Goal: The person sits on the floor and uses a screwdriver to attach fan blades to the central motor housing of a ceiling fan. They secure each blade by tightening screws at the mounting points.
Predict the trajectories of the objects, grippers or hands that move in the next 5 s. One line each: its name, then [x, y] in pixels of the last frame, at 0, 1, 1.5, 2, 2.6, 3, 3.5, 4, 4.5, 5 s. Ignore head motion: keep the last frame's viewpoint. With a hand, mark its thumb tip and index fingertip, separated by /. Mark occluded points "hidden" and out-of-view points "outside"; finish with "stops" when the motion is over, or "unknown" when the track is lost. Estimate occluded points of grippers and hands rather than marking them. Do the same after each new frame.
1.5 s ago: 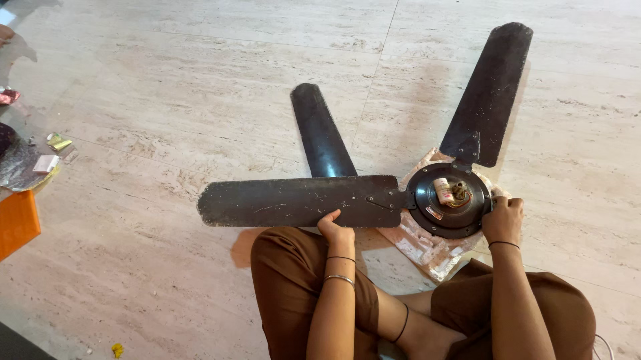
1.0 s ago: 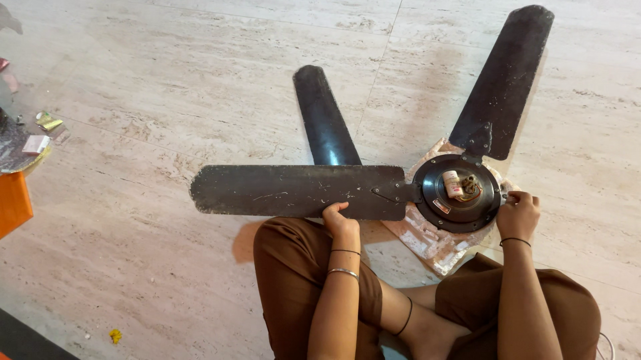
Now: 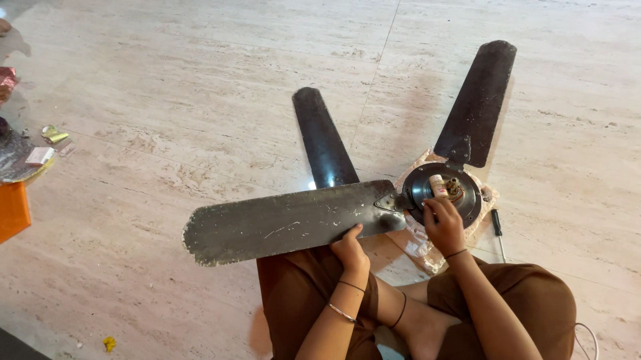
scratched dark fan blade: [298, 222] [293, 225] [284, 223] [289, 216] [292, 213] [290, 208] stops
small metal screw: [424, 202] [404, 199] hidden hidden hidden [412, 196] [416, 197] [416, 192] [412, 194] [410, 197]
left hand: [360, 224]/[345, 215] [367, 225]/[358, 220] [366, 221]/[353, 215] [366, 221]/[351, 213] [365, 218]/[352, 211] [362, 216]/[347, 207] [360, 213]/[347, 206] [359, 212]/[347, 203] [360, 211]/[352, 206] [361, 213]/[354, 208]
right hand: [428, 207]/[428, 203] [410, 207]/[406, 199] [428, 209]/[430, 199] [422, 209]/[413, 200] [417, 210]/[410, 202] [424, 203]/[416, 197] [426, 200]/[421, 194] [429, 208]/[418, 193] [425, 212]/[413, 195] [423, 214]/[413, 199]

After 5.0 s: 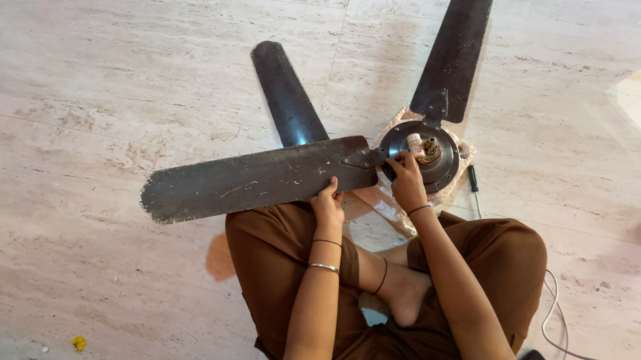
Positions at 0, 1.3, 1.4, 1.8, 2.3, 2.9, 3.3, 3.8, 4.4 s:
scratched dark fan blade: [263, 179] [261, 178] [262, 177] [262, 174] [266, 172] [281, 177] [290, 184] stops
black-handled screwdriver: [475, 190] [475, 190] [475, 190] [475, 190] [477, 198] [467, 172] [463, 167] [453, 169] [449, 187]
right hand: [400, 175]/[389, 160] [504, 183]/[504, 172] [490, 192]/[507, 180] [471, 197]/[486, 176] [475, 198]/[475, 206] [468, 168]/[460, 168] [460, 165]/[454, 161] [449, 169]/[445, 166] [438, 201]/[454, 189]

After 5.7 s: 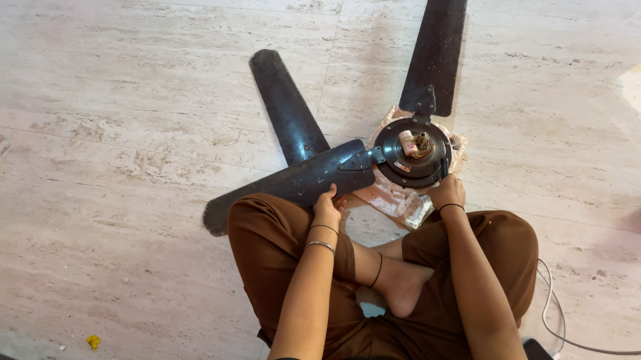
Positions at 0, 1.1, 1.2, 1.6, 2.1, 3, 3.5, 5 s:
black-handled screwdriver: [443, 175] [440, 171] [436, 174] [411, 184] [407, 187] [416, 186] [416, 182] [417, 179]
left hand: [334, 185]/[333, 189] [336, 196]/[325, 199] [335, 192]/[321, 192] [310, 147]/[301, 148] [323, 153]/[317, 165] [320, 151]/[309, 170] [318, 151]/[308, 171] [311, 151]/[307, 172]
right hand: [428, 190]/[443, 183] [431, 160]/[438, 176] [429, 164]/[431, 178] [404, 172]/[411, 184] [401, 176]/[404, 187] [414, 171]/[413, 185] [415, 167]/[411, 180] [417, 164]/[415, 177]

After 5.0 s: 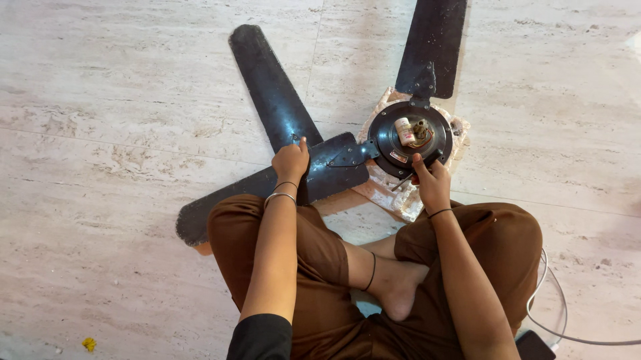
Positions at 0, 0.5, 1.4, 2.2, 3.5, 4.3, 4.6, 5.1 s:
black-handled screwdriver: [418, 170] [419, 169] [418, 170] [419, 171] [391, 133] [391, 136] [386, 134] [386, 132]
right hand: [417, 154]/[415, 167] [417, 154]/[414, 168] [417, 154]/[415, 169] [417, 155]/[415, 170] [378, 129]/[391, 101] [386, 134]/[387, 109] [394, 136]/[388, 112] [398, 136]/[391, 110]

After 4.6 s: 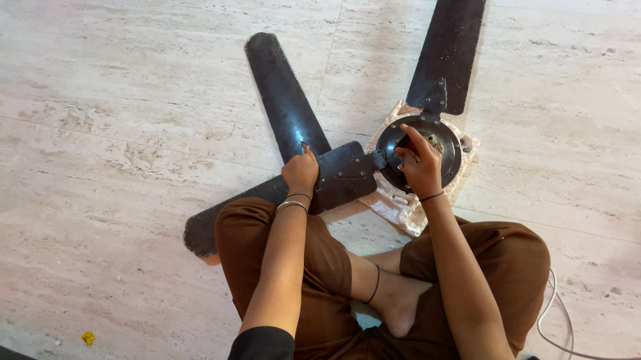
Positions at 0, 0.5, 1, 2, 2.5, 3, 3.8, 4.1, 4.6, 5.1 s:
right hand: [409, 151]/[404, 126] [413, 151]/[407, 125] [409, 152]/[402, 126] [389, 145]/[392, 127] [387, 148]/[392, 132] [387, 149]/[393, 135] [390, 152]/[388, 136] [398, 146]/[400, 140] [396, 149]/[407, 146] [395, 154]/[386, 137]

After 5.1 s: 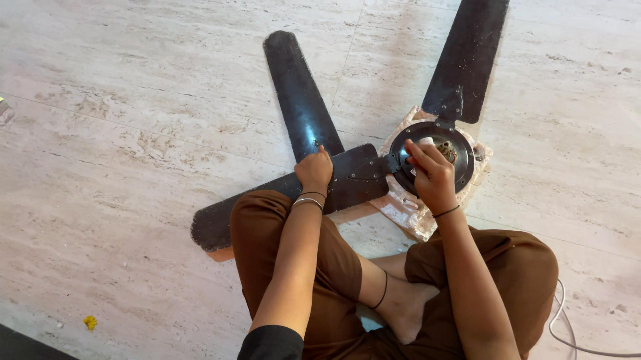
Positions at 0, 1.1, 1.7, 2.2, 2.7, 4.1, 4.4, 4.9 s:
left hand: [322, 147]/[321, 169] [322, 147]/[321, 170] [322, 147]/[321, 170] [322, 148]/[321, 170] [346, 141]/[342, 145] [415, 160]/[420, 149] [415, 156]/[419, 142] [417, 158]/[421, 150]
right hand: [413, 157]/[405, 139] [414, 154]/[411, 141] [409, 156]/[415, 148] [413, 153]/[417, 137] [406, 157]/[408, 140] [415, 165]/[415, 164] stops

